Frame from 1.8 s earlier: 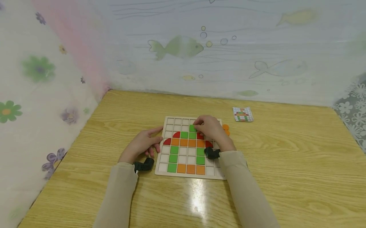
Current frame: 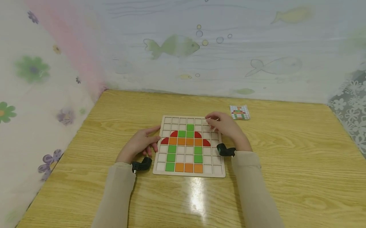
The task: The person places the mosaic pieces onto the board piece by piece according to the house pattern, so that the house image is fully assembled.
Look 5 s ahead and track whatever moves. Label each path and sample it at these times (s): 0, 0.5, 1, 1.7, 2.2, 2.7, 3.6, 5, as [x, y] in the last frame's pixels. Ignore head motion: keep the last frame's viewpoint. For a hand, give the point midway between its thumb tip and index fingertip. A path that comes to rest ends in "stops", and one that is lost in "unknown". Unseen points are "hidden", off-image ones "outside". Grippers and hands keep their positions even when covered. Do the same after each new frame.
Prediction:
orange round mosaic piece: [224, 131] [224, 131] [224, 131] [223, 130] [224, 131] [226, 128] [220, 118] [198, 119]
right hand: [204, 119] [214, 120] [222, 124] [222, 131] [222, 132] [222, 127] [217, 118] [195, 120]

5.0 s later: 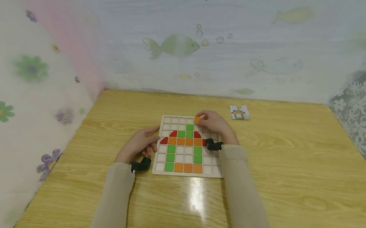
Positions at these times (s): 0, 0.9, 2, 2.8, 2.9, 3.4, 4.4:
orange round mosaic piece: [197, 119] [191, 120] stops
right hand: [195, 120] [189, 119] [189, 119] [195, 122] [196, 121] [207, 116] [219, 120]

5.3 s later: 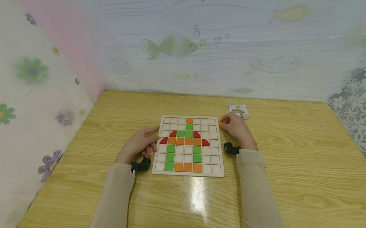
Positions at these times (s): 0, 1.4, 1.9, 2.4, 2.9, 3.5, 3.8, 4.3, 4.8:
orange round mosaic piece: [222, 123] [214, 115] [204, 118] [202, 117] [200, 118] [198, 120] [198, 120] [197, 121] hidden
right hand: [219, 123] [210, 115] [201, 118] [199, 117] [196, 119] stops

